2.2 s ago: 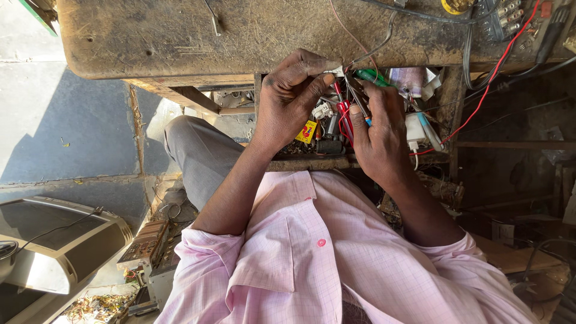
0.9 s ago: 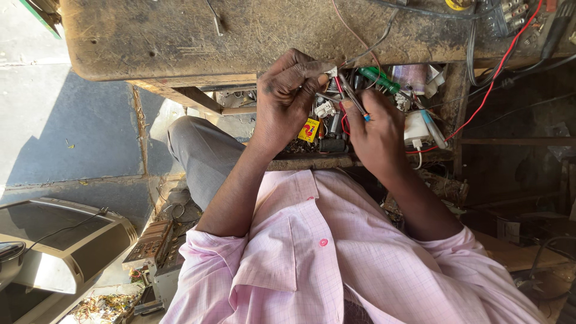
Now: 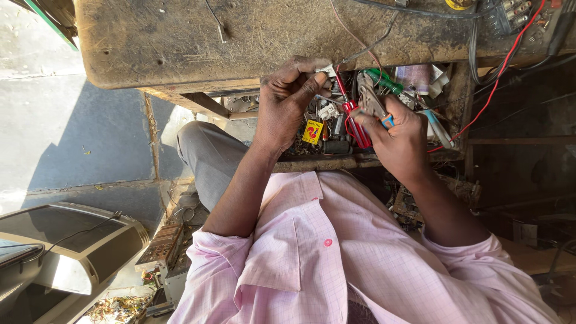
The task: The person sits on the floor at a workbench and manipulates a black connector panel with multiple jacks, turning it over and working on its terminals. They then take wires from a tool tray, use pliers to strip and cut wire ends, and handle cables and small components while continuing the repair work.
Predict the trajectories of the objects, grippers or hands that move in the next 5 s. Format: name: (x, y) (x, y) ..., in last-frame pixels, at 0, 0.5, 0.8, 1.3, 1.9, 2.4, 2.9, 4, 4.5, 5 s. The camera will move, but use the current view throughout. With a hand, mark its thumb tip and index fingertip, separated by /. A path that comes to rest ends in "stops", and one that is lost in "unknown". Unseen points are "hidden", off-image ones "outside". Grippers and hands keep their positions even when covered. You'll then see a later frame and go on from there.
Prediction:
wire stripper with blue and orange handles: (374, 106) (361, 105) (358, 104) (354, 104) (365, 125) (368, 111) (358, 110) (352, 111) (358, 101) (372, 122)
small white connector: (327, 71) (331, 74) (330, 76) (328, 75) (320, 72) (326, 80) (335, 85) (332, 85) (327, 82) (324, 82)
left hand: (323, 77)/(328, 65) (325, 82)/(332, 70) (326, 83)/(333, 72) (324, 81)/(330, 68) (315, 80)/(320, 67) (326, 87)/(323, 82) (332, 96)/(333, 82) (329, 95)/(329, 85) (325, 89)/(325, 80) (321, 88)/(324, 81)
right hand: (359, 115)/(365, 107) (354, 108)/(360, 85) (352, 110)/(360, 88) (349, 110)/(356, 92) (361, 126)/(350, 120) (359, 115)/(362, 99) (349, 111)/(355, 91) (343, 110)/(350, 96) (345, 106)/(349, 112) (365, 130)/(357, 114)

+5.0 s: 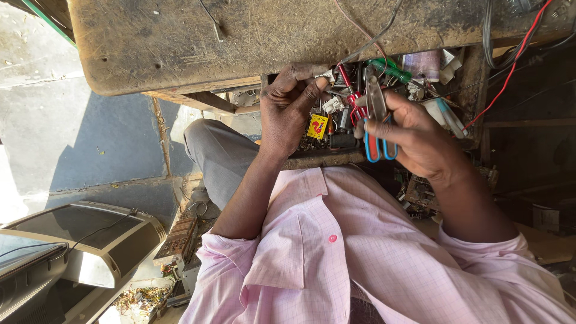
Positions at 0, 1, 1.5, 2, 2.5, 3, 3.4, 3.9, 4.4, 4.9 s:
wire stripper with blue and orange handles: (377, 115) (363, 104) (359, 101) (360, 103) (364, 96) (379, 96) (394, 92) (425, 108) (427, 79) (432, 74)
small white connector: (326, 76) (326, 76) (334, 78) (335, 80) (322, 73) (309, 86) hidden hidden hidden hidden
grey two-core cable: (381, 34) (380, 35) (384, 36) (386, 37) outside outside outside outside (408, 42) (412, 41)
left hand: (323, 83)/(325, 75) (323, 83)/(325, 79) (330, 88)/(332, 78) (333, 90)/(333, 75) (317, 82)/(320, 68) (303, 92)/(305, 73) (55, 121)/(26, 125) outside/(347, 14) (373, 93)/(378, 83) (395, 88)/(394, 76)
right hand: (370, 123)/(361, 107) (353, 114)/(370, 113) (356, 109)/(360, 89) (354, 108)/(358, 92) (357, 106)/(359, 102) (368, 102)/(364, 99) (381, 101)/(375, 94) (413, 113)/(407, 100) (391, 91)/(404, 76) (410, 82)/(412, 75)

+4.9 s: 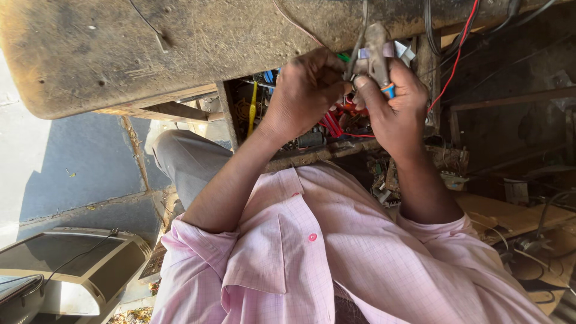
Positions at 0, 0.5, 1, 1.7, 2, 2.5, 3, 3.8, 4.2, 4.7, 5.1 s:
wire stripper with blue and orange handles: (380, 68) (400, 86) (403, 82) (398, 91) (387, 114) (387, 111) (375, 110) stops
grey two-core cable: (360, 38) (359, 46) (356, 38) (354, 30) (372, 30) (363, 20) (363, 19) (362, 24) stops
left hand: (349, 84)/(346, 73) (354, 82)/(349, 58) (356, 80)/(365, 60) (351, 70)/(356, 58) (362, 75)/(369, 59) (361, 60)/(364, 46) (364, 63)/(367, 42) (364, 63)/(370, 45) (363, 65)/(365, 61) (365, 66)/(368, 55) (363, 68)/(362, 70)
right hand: (361, 77)/(362, 70) (364, 99)/(378, 85) (371, 93)/(384, 82) (385, 99)/(381, 85) (380, 119)/(376, 107) (372, 123)/(374, 106) (364, 115)/(365, 98) (363, 110)/(364, 96) (360, 113)/(360, 107) (362, 110)/(360, 102) (362, 110)/(359, 101)

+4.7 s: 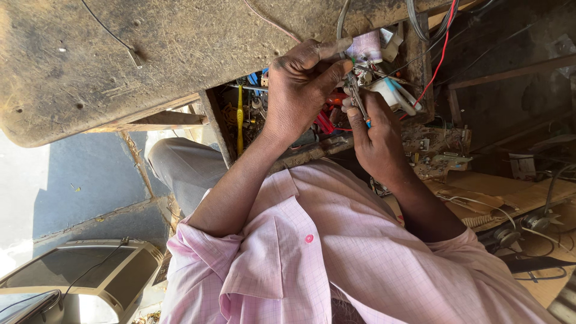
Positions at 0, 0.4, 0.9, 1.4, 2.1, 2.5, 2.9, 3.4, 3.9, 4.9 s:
wire stripper with blue and orange handles: (359, 103) (359, 106) (358, 106) (355, 105) (355, 105) (355, 104) (354, 105) (354, 106) (413, 90) (326, 130)
grey two-core cable: (341, 20) (340, 22) (339, 25) (338, 24) (340, 25) (339, 23) (336, 25) (337, 28) (332, 36) (321, 55)
left hand: (346, 64)/(348, 52) (344, 66)/(344, 68) (346, 65)/(334, 80) (344, 63)/(333, 78) (345, 68)/(347, 50) (343, 66)/(346, 48) (340, 65)/(344, 52) (339, 64)/(336, 71) (320, 63)/(317, 68) (317, 63)/(316, 61)
right hand: (349, 107)/(346, 98) (349, 107)/(345, 98) (348, 107)/(346, 100) (346, 110)/(345, 107) (345, 108)/(342, 105) (344, 108)/(341, 103) (342, 110)/(341, 102) (344, 110)/(342, 106) (405, 90)/(402, 80) (272, 147)/(270, 116)

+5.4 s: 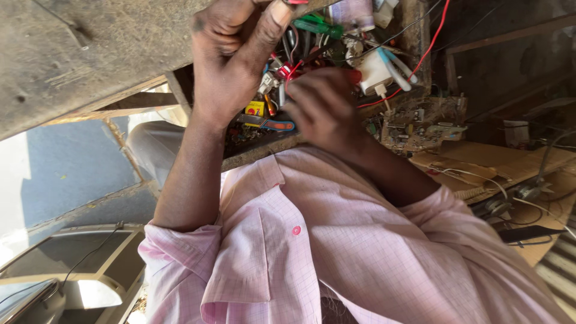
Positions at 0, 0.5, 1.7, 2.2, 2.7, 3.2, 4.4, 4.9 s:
wire stripper with blue and orange handles: (268, 123) (268, 123) (268, 123) (268, 123) (268, 123) (268, 123) (268, 123) (293, 124)
grey two-core cable: (292, 2) hidden outside outside outside outside hidden (316, 15)
left hand: (279, 15)/(290, 6) (291, 7)/(281, 30) (321, 29)/(323, 26) (318, 30)/(323, 20) (311, 31)/(313, 45) (321, 36)/(328, 15) (306, 43)/(304, 54) (309, 49)/(313, 32)
right hand: (285, 106)/(290, 85) (376, 64)/(392, 41) (341, 28)/(346, 22) (331, 30)/(340, 23) (324, 38)/(330, 32) (346, 37)/(345, 24) (302, 102)/(307, 95) (265, 120)/(256, 111)

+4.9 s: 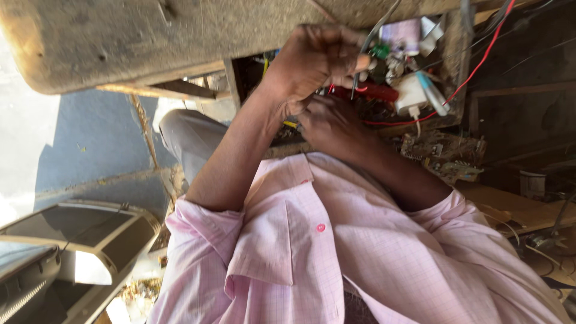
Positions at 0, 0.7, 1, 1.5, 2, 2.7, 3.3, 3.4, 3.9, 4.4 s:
wire stripper with blue and orange handles: (337, 129) (383, 129) (352, 136) (461, 85) (461, 71) (446, 83) (399, 99) (399, 100) (396, 99) (391, 98)
grey two-core cable: (376, 29) (380, 7) (392, 6) (395, 14) (400, 16) (388, 2) outside (389, 1) stops
left hand: (363, 58)/(369, 44) (373, 41)/(372, 33) (386, 46)/(385, 40) (390, 54)/(386, 20) (396, 78)/(409, 43) (386, 61)/(395, 30) (388, 57)/(402, 25) (389, 58)/(401, 24) (389, 59)/(400, 28) (384, 58)/(397, 25)
right hand: (302, 119)/(296, 109) (393, 144)/(406, 140) (350, 144)/(371, 132) (411, 89)/(434, 74) (404, 89)/(429, 70) (410, 96)/(426, 69) (388, 104)/(388, 90) (387, 104)/(387, 91) (384, 107)/(385, 96) (379, 105)/(379, 91)

